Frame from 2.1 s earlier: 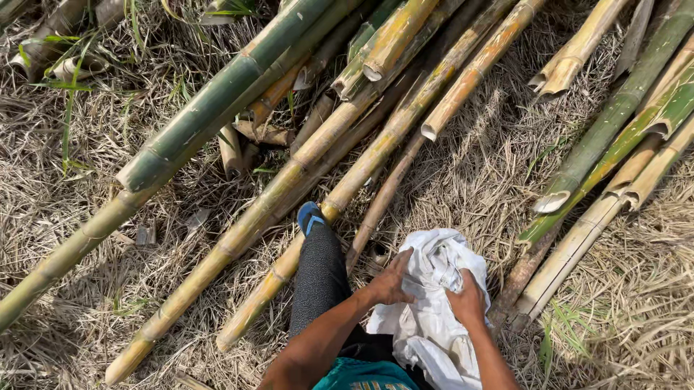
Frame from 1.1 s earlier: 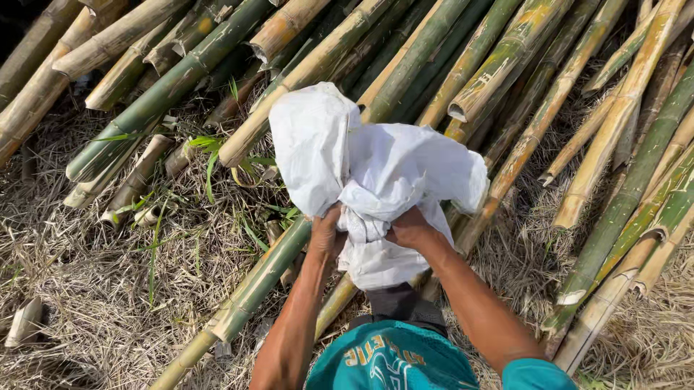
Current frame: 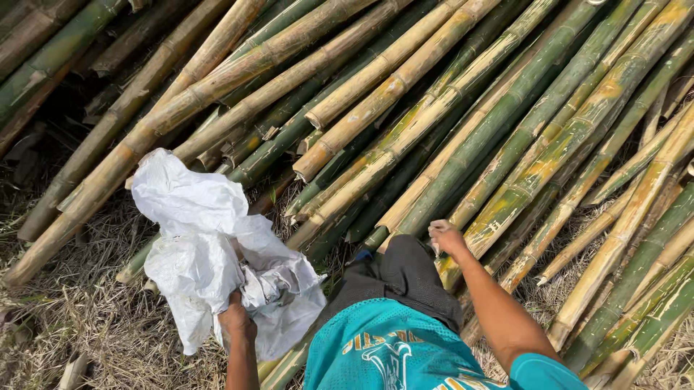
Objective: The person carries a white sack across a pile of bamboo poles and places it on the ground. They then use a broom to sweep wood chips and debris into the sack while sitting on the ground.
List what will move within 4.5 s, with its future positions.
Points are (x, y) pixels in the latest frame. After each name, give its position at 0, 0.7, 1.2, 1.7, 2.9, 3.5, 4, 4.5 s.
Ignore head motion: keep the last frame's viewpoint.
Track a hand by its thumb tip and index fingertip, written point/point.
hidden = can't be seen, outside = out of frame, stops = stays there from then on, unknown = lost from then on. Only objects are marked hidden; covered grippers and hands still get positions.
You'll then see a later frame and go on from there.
white woven sack: (222, 260) (211, 153) outside outside outside outside outside outside
left hand: (238, 289)/(225, 283) (234, 147)/(227, 143) outside outside outside outside outside outside
right hand: (427, 228)/(427, 223) (385, 117)/(383, 120) outside outside outside outside outside outside

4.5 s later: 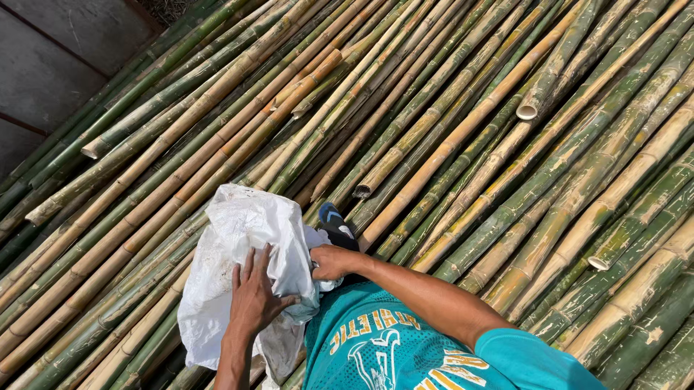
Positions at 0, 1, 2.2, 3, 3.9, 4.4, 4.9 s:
white woven sack: (249, 271) (221, 75) outside outside outside outside outside
left hand: (299, 304)/(267, 245) (238, 63)/(219, 51) outside outside outside outside outside
right hand: (315, 274)/(315, 268) (281, 58)/(277, 59) outside outside outside outside outside

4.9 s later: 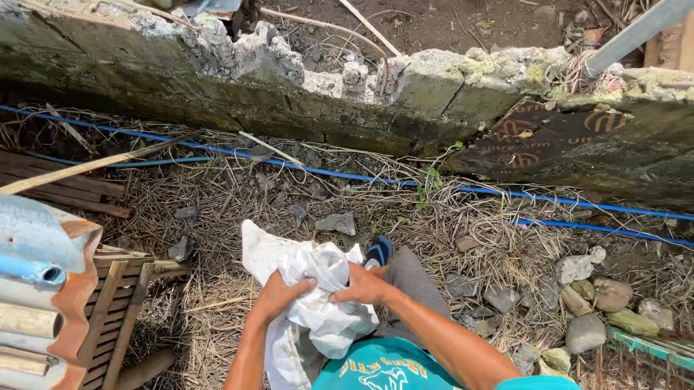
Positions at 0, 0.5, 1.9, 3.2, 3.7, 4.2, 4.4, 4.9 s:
white woven sack: (309, 303) (250, 118) outside outside outside outside outside outside
left hand: (313, 284)/(310, 258) (292, 83)/(263, 78) outside outside outside outside outside outside
right hand: (333, 303)/(323, 266) (319, 118)/(293, 103) outside outside outside outside outside outside

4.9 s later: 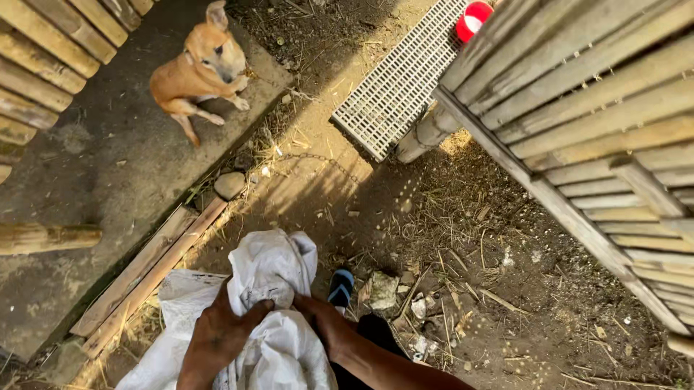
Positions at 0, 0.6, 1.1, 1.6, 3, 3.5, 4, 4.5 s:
white woven sack: (260, 320) (220, 115) outside outside outside outside outside outside
left hand: (271, 301)/(234, 274) (229, 80)/(225, 90) outside outside outside outside outside outside
right hand: (295, 292)/(277, 294) (252, 110)/(243, 122) outside outside outside outside outside outside

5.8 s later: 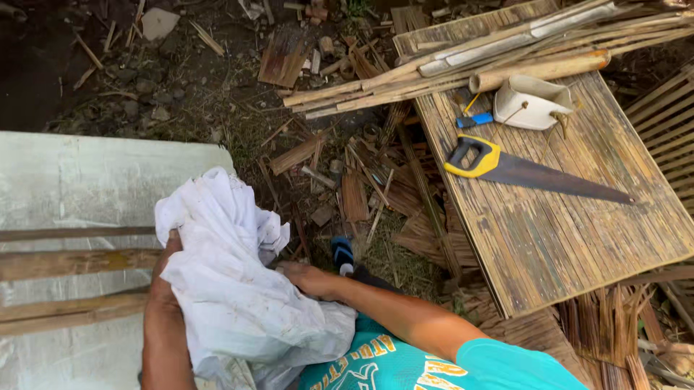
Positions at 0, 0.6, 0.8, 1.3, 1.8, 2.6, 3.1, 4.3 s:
white woven sack: (239, 287) (208, 116) (212, 75) (279, 18) outside outside outside outside
left hand: (156, 228)/(187, 219) (145, 53)/(168, 71) (175, 10)/(191, 31) outside outside outside outside outside
right hand: (265, 283)/(260, 264) (270, 91)/(273, 97) (304, 81)/(314, 92) (317, 38)/(334, 49) (372, 26)/(387, 43) outside outside outside

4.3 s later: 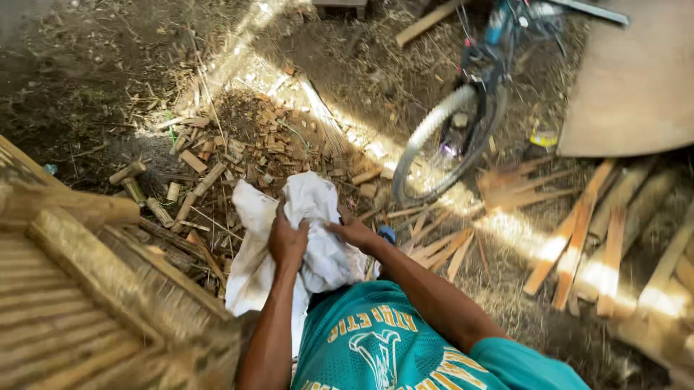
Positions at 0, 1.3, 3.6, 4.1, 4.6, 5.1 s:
white woven sack: (298, 244) (158, 6) hidden outside outside outside
left hand: (307, 220)/(282, 198) (126, 47)/(101, 37) unknown
right hand: (320, 220)/(325, 206) outside unknown

